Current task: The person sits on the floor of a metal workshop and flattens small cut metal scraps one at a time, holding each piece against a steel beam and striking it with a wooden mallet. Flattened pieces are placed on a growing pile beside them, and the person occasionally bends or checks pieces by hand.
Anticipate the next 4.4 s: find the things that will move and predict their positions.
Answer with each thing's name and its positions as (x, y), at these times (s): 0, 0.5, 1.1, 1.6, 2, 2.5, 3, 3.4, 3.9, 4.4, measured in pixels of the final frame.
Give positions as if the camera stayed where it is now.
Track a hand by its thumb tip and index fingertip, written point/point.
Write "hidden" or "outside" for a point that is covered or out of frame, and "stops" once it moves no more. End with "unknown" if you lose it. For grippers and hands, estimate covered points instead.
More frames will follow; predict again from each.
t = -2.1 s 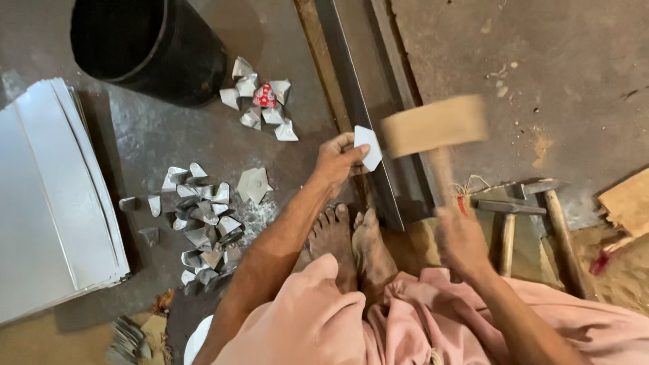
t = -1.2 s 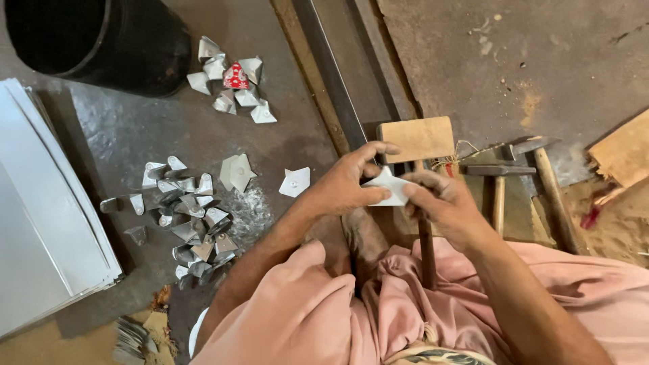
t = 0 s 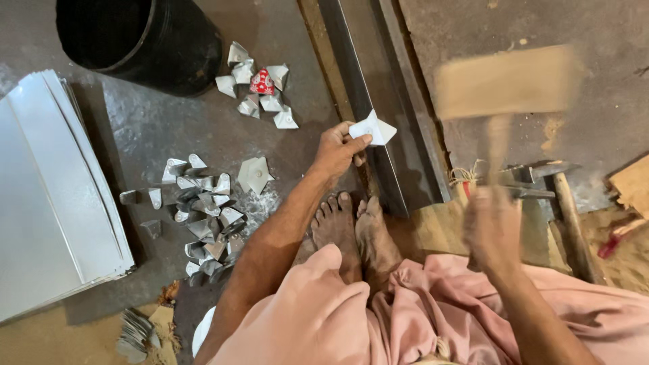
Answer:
wooden mallet: (503, 99) (595, 127) (438, 169) (585, 189) (603, 176) (469, 133) (600, 168) (443, 139) (436, 148) (436, 142)
white metal piece with red patterned back: (373, 130) (372, 137) (379, 149) (386, 150) (386, 150) (385, 161) (370, 132) (369, 126) (315, 87) (315, 87)
grey-green metal piece with purple back: (255, 174) (255, 174) (255, 174) (255, 174) (255, 174) (255, 174) (255, 174) (255, 174) (255, 174) (267, 164)
left hand: (371, 137)/(370, 135) (378, 142)/(376, 140) (378, 157)/(377, 143) (385, 152)/(384, 142) (387, 151)/(387, 141) (386, 158)/(387, 149) (374, 132)/(366, 130) (374, 123)/(366, 120) (266, 158)/(248, 144) (273, 172)/(254, 166)
right hand: (486, 189)/(481, 200) (493, 190)/(476, 200) (449, 235)/(452, 247) (513, 224)/(500, 222) (538, 200)/(511, 207) (477, 204)/(475, 220) (512, 197)/(500, 206) (459, 208)/(462, 230) (440, 212)/(443, 242) (438, 211)/(442, 235)

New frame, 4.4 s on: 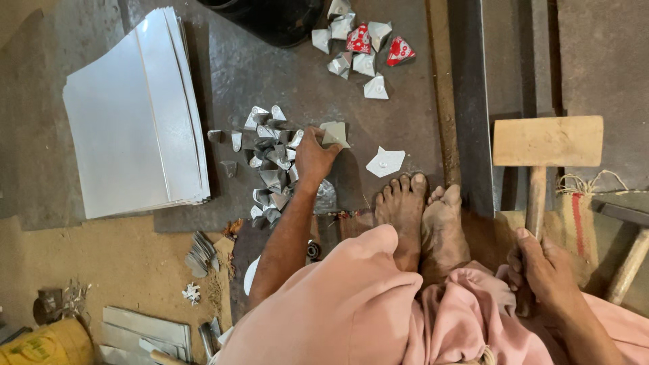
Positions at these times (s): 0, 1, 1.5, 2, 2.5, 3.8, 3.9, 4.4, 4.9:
wooden mallet: (545, 151) (577, 153) outside outside outside (543, 169) stops
grey-green metal piece with purple back: (334, 134) (468, 130) (479, 129) (484, 129) (486, 132) (516, 206) (514, 201) (502, 215) (509, 215)
left hand: (340, 146)/(321, 136) (465, 132)/(466, 115) (475, 131)/(476, 118) (484, 129)/(485, 118) (483, 130)/(484, 121) (500, 205)/(519, 183) (497, 222)/(515, 182) (491, 242)/(515, 198) (491, 244)/(517, 201)
right hand: (521, 234)/(518, 261) (549, 243)/(551, 255) outside outside outside/(620, 259) (529, 219)/(533, 208) (520, 212)/(526, 204) (503, 230)/(516, 196) (500, 231)/(517, 207)

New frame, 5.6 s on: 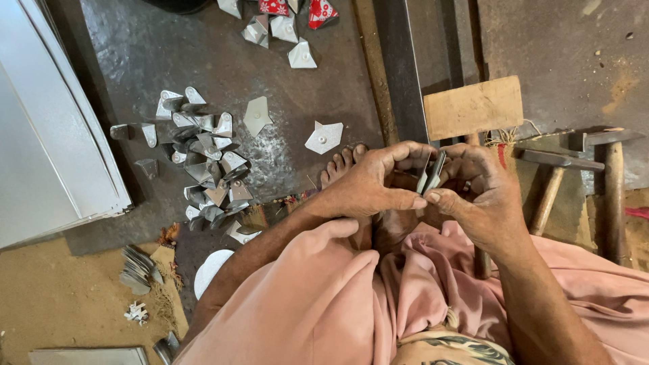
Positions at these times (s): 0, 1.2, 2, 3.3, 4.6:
wooden mallet: (473, 115) (473, 115) (535, 107) (463, 119) (487, 90)
grey-green metal piece with purple back: (436, 171) (429, 163) (407, 96) (380, 94) (407, 106)
grey-green metal piece: (423, 177) hidden (317, 124) stops
left hand: (422, 204)/(439, 157) (364, 139)/(344, 98) (395, 102)/(401, 83) (380, 92)/(385, 74) (403, 113)/(406, 99)
right hand: (429, 191)/(446, 152) (439, 173)/(454, 142) (508, 207)/(507, 212) (469, 195)/(476, 196) (501, 165)/(492, 179)

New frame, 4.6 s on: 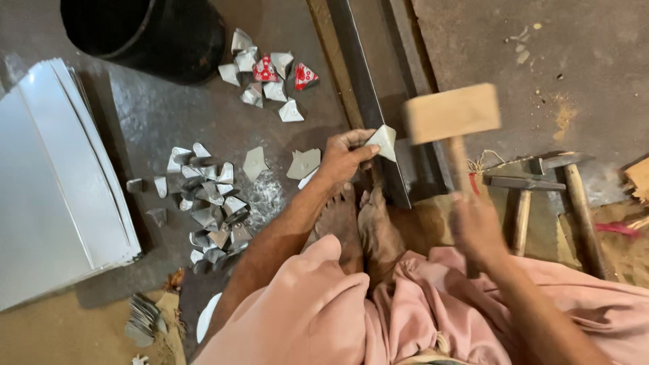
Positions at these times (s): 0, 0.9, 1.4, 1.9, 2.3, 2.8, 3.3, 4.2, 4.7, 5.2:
wooden mallet: (453, 123) (610, 130) (452, 119) (486, 134) (486, 134) (482, 136) (481, 137) (483, 138) (540, 139) (428, 139)
grey-green metal piece with purple back: (382, 142) (370, 123) (367, 120) (273, 118) stops
grey-green metal piece: (304, 163) (304, 163) (304, 163) (304, 163) (306, 157) (305, 164) (300, 162) (348, 148) (372, 140) (370, 141)
left hand: (377, 148)/(379, 135) (364, 124)/(359, 125) (363, 123)/(359, 122) (266, 123)/(259, 114) (309, 168)/(299, 151) (308, 177)/(300, 156) (293, 163)/(297, 156) (344, 153)/(346, 143) (370, 143)/(370, 135) (368, 144)/(363, 131)
right hand: (473, 188)/(468, 203) (526, 194)/(528, 195) (454, 200)/(451, 219) (446, 199)/(444, 209) (448, 199)/(445, 207) (442, 199)/(439, 209) (443, 201)/(440, 211) (446, 203)/(444, 210) (498, 207)/(488, 211) (440, 208)/(440, 223)

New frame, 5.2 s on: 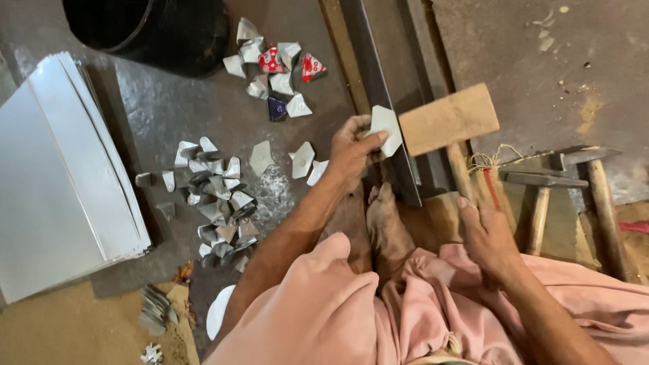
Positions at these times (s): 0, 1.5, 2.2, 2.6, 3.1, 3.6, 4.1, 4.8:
wooden mallet: (449, 128) (456, 144) (502, 121) (470, 120) (554, 105) (629, 81) (491, 106) (457, 130)
grey-green metal piece: (385, 130) (383, 121) (402, 140) (404, 140) (405, 141) (390, 120) (388, 118) (281, 54)
left hand: (383, 133)/(377, 119) (389, 127)/(384, 102) (396, 142)/(398, 127) (403, 139)/(404, 126) (405, 139)/(406, 125) (388, 119)/(379, 118) (388, 115)/(382, 112) (311, 165)/(303, 143)
right hand: (462, 203)/(461, 219) (473, 211)/(477, 213) (504, 204)/(498, 211) (484, 200)/(495, 208) (506, 183)/(496, 202) (567, 195)/(550, 206) (479, 192)/(478, 209) (457, 203)/(460, 220)

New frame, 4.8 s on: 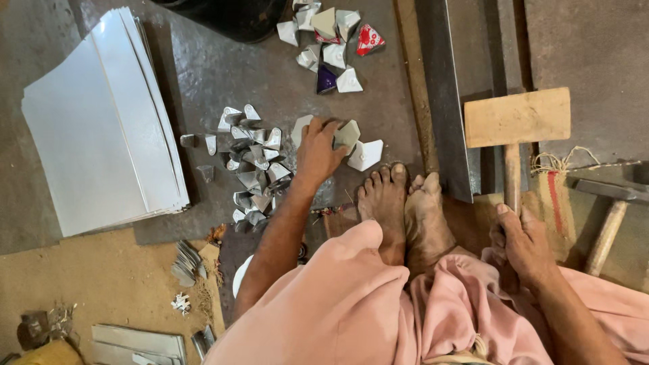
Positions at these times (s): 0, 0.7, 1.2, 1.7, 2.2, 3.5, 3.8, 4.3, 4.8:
wooden mallet: (516, 126) (515, 126) (513, 124) (559, 110) outside (531, 143) (533, 141) outside outside
grey-green metal piece: (347, 135) (351, 136) (363, 132) (452, 114) (453, 111) (440, 121) (454, 124) (457, 116) (459, 117)
left hand: (344, 147)/(338, 123) (350, 152)/(344, 124) (355, 135)/(360, 118) (451, 112)/(450, 104) (454, 112)/(453, 103) (427, 117)/(439, 98) (445, 135)/(450, 103) (452, 122)/(458, 103) (455, 122)/(459, 104)
right hand: (501, 208)/(501, 228) (501, 206)/(504, 225) (498, 204)/(501, 220) (542, 212)/(545, 220) (592, 193)/(584, 198) (521, 222)/(514, 246) (524, 222)/(519, 246) (606, 227)/(589, 245) outside/(617, 224)

